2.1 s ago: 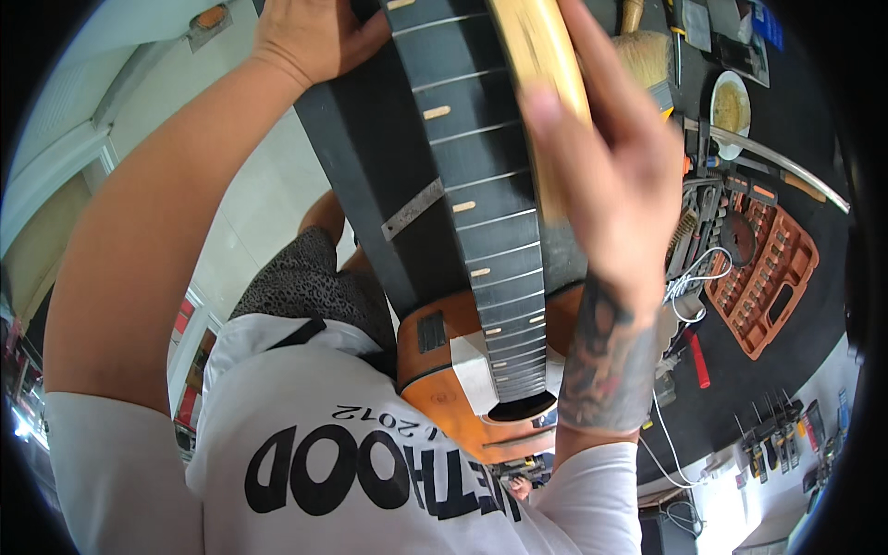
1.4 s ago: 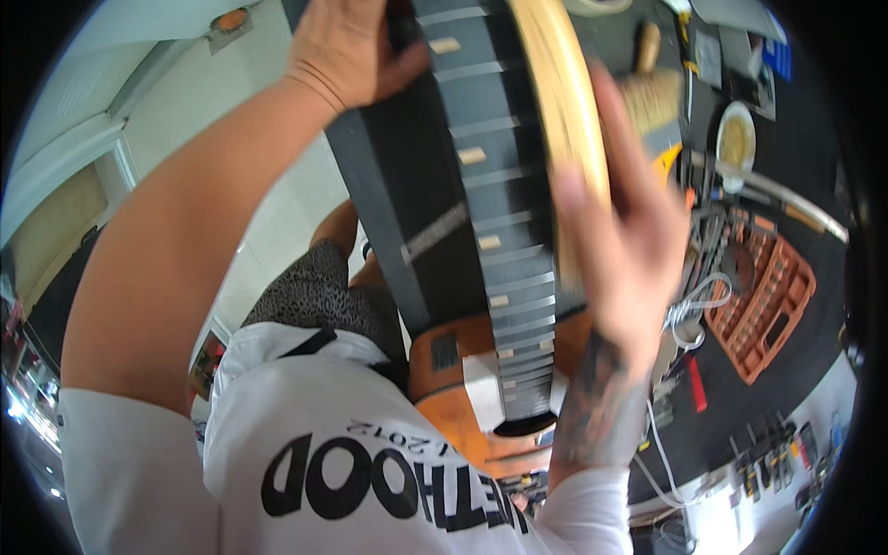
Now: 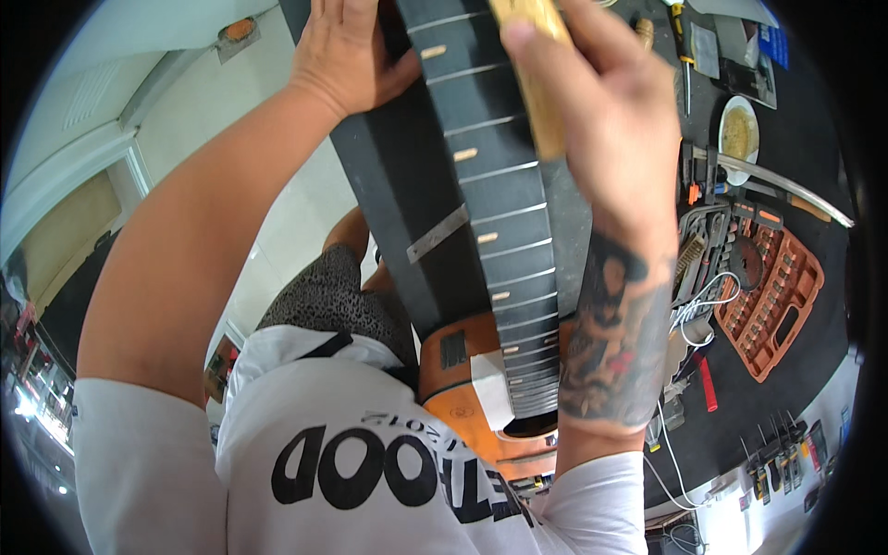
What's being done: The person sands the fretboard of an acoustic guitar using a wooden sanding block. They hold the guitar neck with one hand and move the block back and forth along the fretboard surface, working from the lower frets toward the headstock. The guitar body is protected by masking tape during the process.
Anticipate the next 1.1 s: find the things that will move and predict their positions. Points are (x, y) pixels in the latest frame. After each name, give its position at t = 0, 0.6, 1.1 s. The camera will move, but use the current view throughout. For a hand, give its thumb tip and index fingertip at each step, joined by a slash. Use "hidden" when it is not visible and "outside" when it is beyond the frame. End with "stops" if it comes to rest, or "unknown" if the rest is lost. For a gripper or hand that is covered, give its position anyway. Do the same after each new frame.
wooden sanding block: (530, 17) (543, 43) (536, 75)
right hand: (520, 44)/outside (522, 73)/(537, 12) (528, 109)/(549, 30)

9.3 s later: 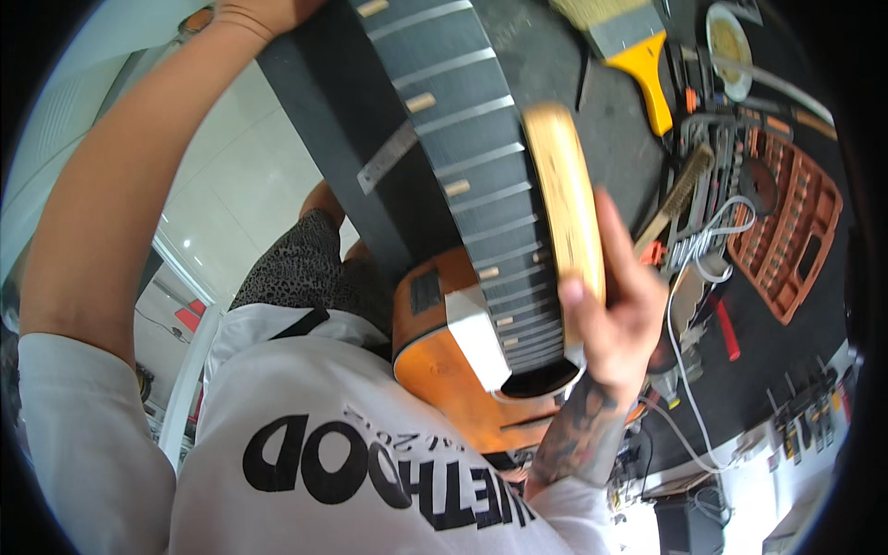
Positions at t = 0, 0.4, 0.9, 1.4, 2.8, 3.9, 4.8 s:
wooden sanding block: (572, 229) (566, 197) (507, 26) outside outside outside outside
right hand: (555, 260)/(585, 164) (551, 235)/(575, 138) (502, 73)/outside outside outside outside outside

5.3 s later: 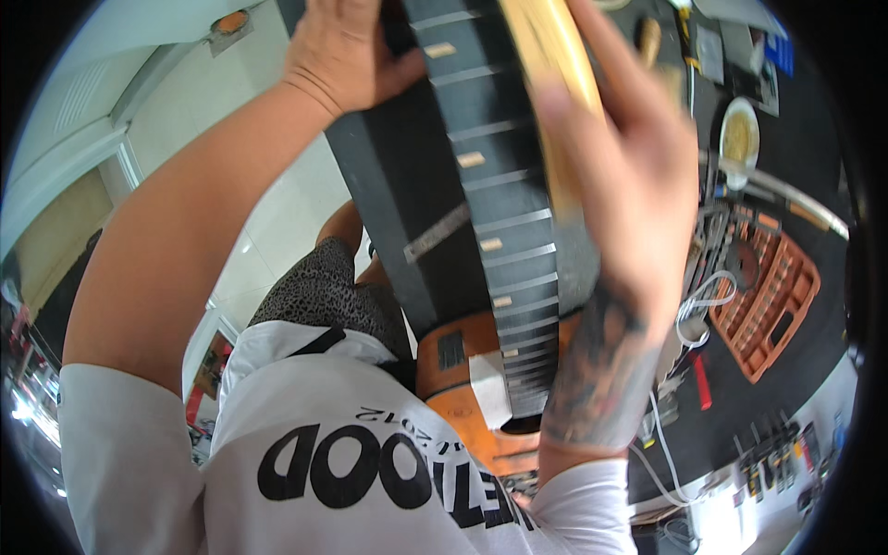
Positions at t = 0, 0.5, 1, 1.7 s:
wooden sanding block: (554, 58) (547, 47) (566, 38) (556, 45)
left hand: (435, 29)/outside (455, 33)/outside stops
right hand: (557, 106)/(588, 40) (541, 47)/(550, 23) (553, 37)/(554, 23) (553, 73)/(569, 17)

